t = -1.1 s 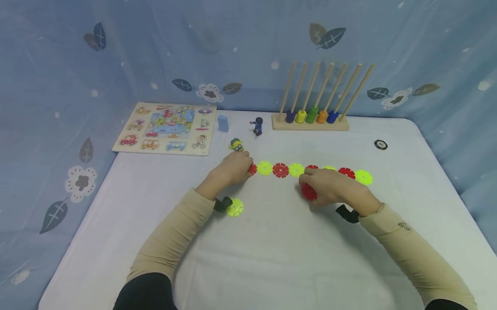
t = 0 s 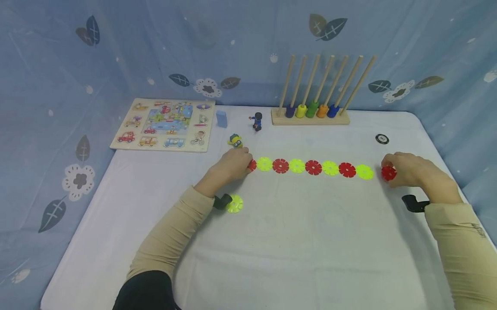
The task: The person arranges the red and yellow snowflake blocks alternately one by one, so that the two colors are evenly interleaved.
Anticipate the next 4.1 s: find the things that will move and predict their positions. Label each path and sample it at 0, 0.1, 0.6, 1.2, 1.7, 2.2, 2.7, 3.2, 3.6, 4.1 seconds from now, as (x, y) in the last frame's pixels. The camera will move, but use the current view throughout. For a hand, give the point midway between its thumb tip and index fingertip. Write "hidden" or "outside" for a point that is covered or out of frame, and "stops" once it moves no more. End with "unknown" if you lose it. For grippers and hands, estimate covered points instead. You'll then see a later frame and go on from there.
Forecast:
yellow snowflake block: (235, 203) (235, 203) (235, 203) (235, 203) (235, 203) (235, 203) (235, 203) (240, 203) (245, 205) (251, 208)
right hand: (391, 177) (389, 176) (384, 175) (384, 175) (367, 175) (313, 191) (260, 202) (256, 203) (250, 207) (252, 212)

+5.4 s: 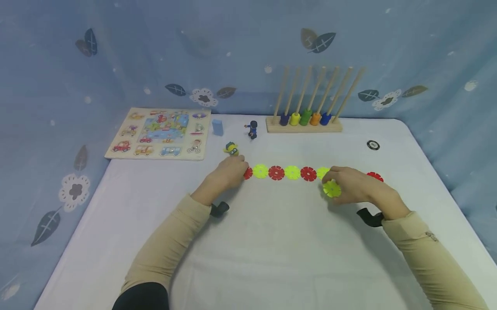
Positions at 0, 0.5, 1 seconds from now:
yellow snowflake block: (332, 189) (399, 181) (394, 175)
right hand: (330, 193) (399, 185) (393, 178)

